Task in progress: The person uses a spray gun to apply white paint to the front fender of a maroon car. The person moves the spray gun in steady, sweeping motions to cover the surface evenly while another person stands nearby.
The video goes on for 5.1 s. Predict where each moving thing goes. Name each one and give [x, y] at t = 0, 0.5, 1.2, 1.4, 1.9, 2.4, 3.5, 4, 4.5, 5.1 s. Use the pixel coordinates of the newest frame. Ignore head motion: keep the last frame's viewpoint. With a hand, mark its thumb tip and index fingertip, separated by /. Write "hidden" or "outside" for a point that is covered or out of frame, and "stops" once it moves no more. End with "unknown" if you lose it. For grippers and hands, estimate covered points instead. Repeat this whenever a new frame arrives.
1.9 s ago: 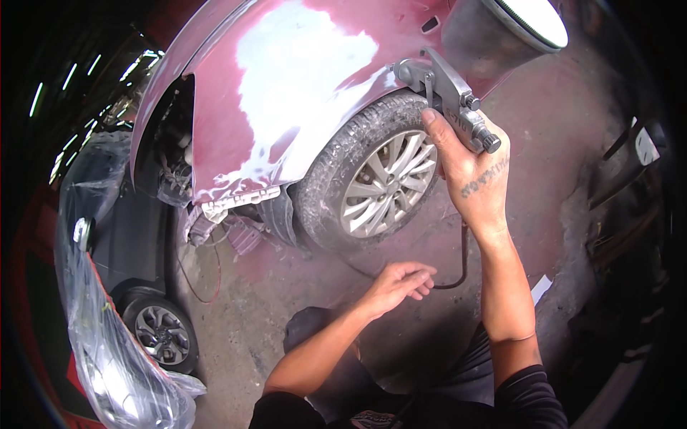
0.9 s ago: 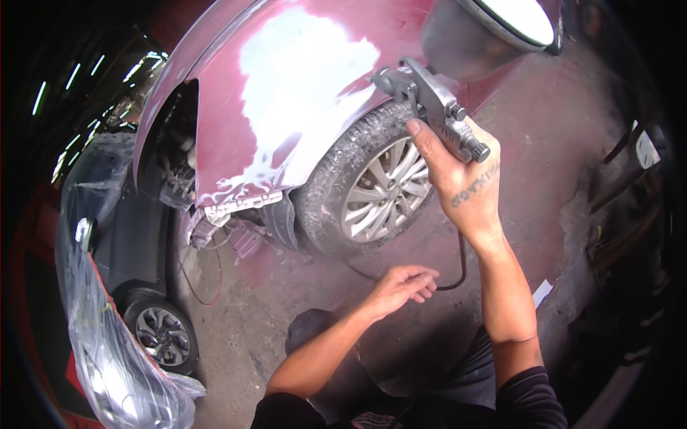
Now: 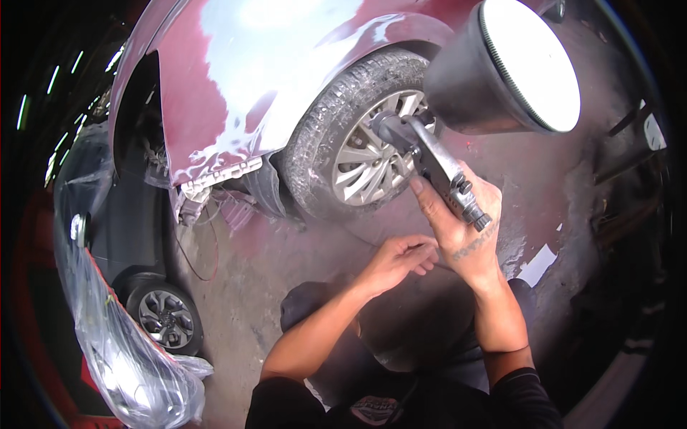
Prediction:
metal spray gun with white-lidded cup: [432, 145] [448, 135] [423, 163] [446, 147] [389, 192] [426, 154] [436, 129] [449, 132] [358, 192] [312, 213]
left hand: [429, 246]/[438, 246] [430, 251]/[439, 249] [429, 251]/[437, 250] [427, 253]/[435, 253] [424, 246]/[420, 240] [425, 249]/[429, 253] [433, 244]/[438, 245] [432, 244]/[437, 243] [411, 249]/[414, 246] [363, 283]/[362, 280]
right hand: [418, 190]/[426, 170] [429, 176]/[436, 166] [409, 204]/[415, 182] [420, 186]/[428, 171] [378, 236]/[384, 217] [406, 198]/[416, 177] [413, 171]/[420, 157] [426, 179]/[433, 165] [364, 232]/[367, 210] [297, 253]/[305, 233]

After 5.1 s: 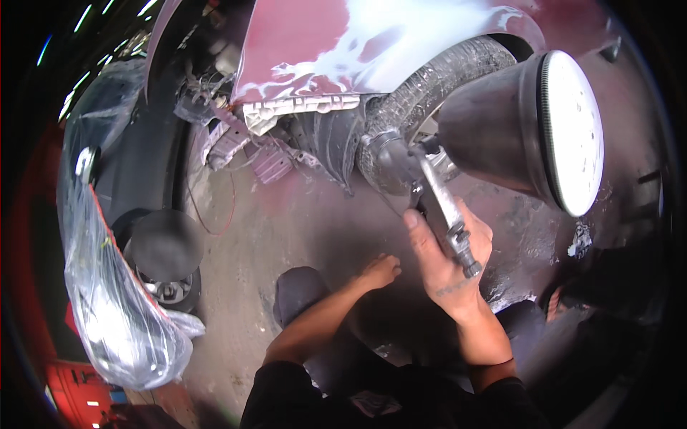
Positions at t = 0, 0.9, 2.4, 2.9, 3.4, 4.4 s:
metal spray gun with white-lidded cup: [440, 172] [363, 202] [404, 206] [411, 205] [493, 164] [548, 155]
left hand: [403, 265]/[400, 262] [414, 275]/[417, 271] [387, 247]/[386, 245] stops
right hand: [408, 215]/[424, 193] [316, 222]/[334, 211] [367, 219]/[383, 212] [375, 218]/[391, 215] [442, 194]/[450, 174] [505, 172]/[517, 167]

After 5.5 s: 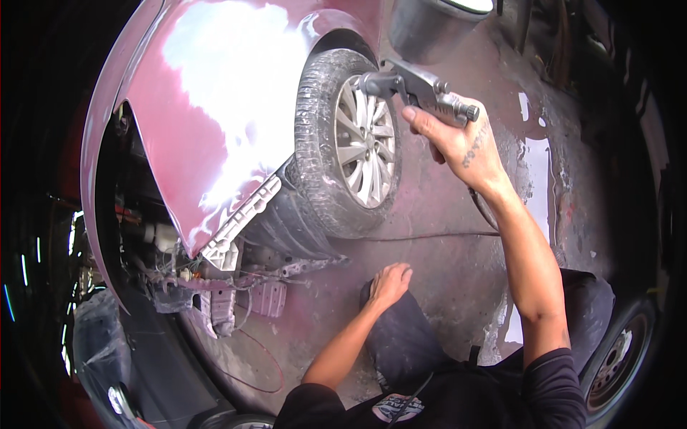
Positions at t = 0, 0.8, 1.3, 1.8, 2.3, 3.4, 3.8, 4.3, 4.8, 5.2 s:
metal spray gun with white-lidded cup: [416, 79] [405, 38] [396, 18] [403, 47] [407, 46] [366, 12] outside [354, 18] outside outside
right hand: [410, 117]/[408, 103] [398, 65]/[399, 62] [388, 41]/[394, 47] [396, 74]/[397, 74] [399, 72]/[405, 74] [366, 48]/[366, 45] [360, 15]/[365, 13] [356, 64]/[361, 56] [329, 9]/[346, 17] [323, 32]/[340, 36]

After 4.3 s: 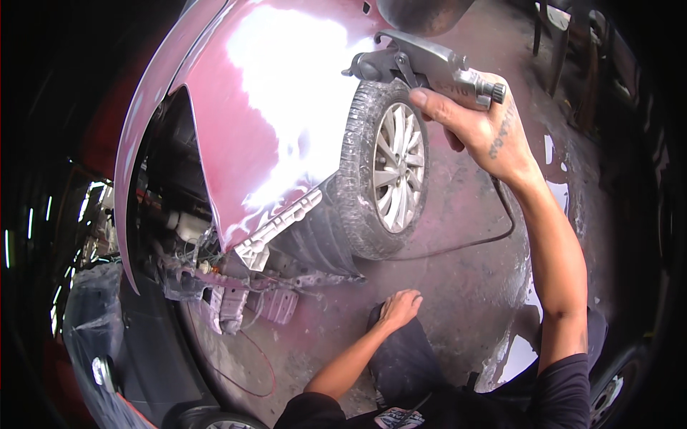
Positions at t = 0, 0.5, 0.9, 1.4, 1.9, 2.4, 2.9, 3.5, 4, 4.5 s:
metal spray gun with white-lidded cup: [421, 59] [405, 12] [398, 31] outside [379, 10] [419, 26] [417, 77] [458, 74] [438, 153] [467, 73]
right hand: [419, 103]/[420, 93] [398, 44]/[409, 52] [394, 67]/[404, 72] [385, 25]/[401, 39] [373, 54]/[386, 58] [408, 64]/[411, 59] [419, 122]/[421, 114] [448, 108]/[452, 100] [437, 197]/[428, 163] [455, 99]/[459, 108]

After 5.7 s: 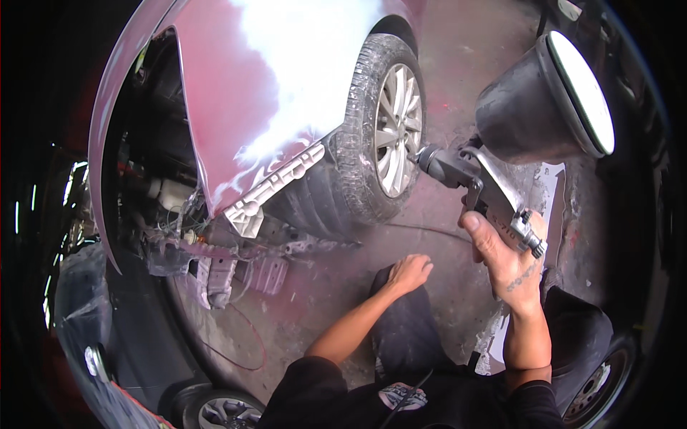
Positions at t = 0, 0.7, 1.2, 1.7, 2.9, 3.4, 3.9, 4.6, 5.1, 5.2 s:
metal spray gun with white-lidded cup: [488, 177] [468, 206] [416, 233] [402, 245] [413, 219] [444, 196] [483, 107] [501, 65] [487, 119] [490, 92]
right hand: [462, 221]/[467, 211] [436, 261]/[444, 234] [395, 287]/[407, 265] [382, 291]/[393, 268] [397, 263]/[408, 248] [427, 227]/[429, 200] [464, 137]/[466, 150] [484, 88]/[483, 97] [483, 152]/[475, 135] [481, 126]/[477, 120]

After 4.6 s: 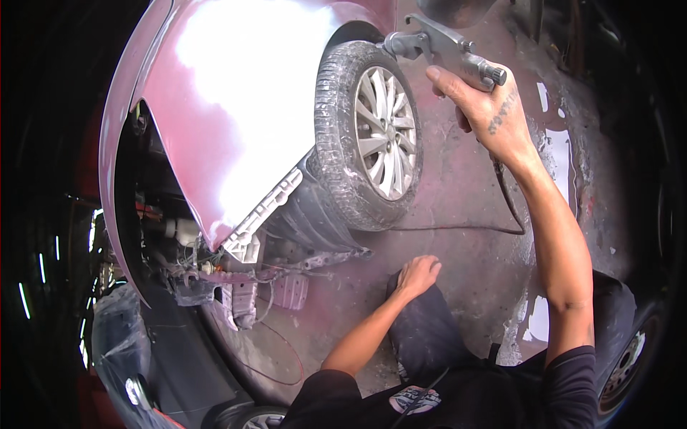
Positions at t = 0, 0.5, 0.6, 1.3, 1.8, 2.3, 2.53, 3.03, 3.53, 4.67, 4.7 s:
metal spray gun with white-lidded cup: [445, 45] [441, 109] [439, 79] [435, 25] [419, 8] [419, 23] [423, 27] [427, 67] [440, 78] [468, 102] [466, 109]
right hand: [430, 76]/[438, 85] [439, 146]/[435, 128] [435, 119]/[436, 112] [424, 49]/[432, 63] [410, 28]/[419, 40] [414, 48]/[418, 56] [413, 46]/[416, 47] [418, 91]/[414, 90] [431, 105]/[431, 105] [455, 138]/[465, 130] [456, 149]/[459, 130]

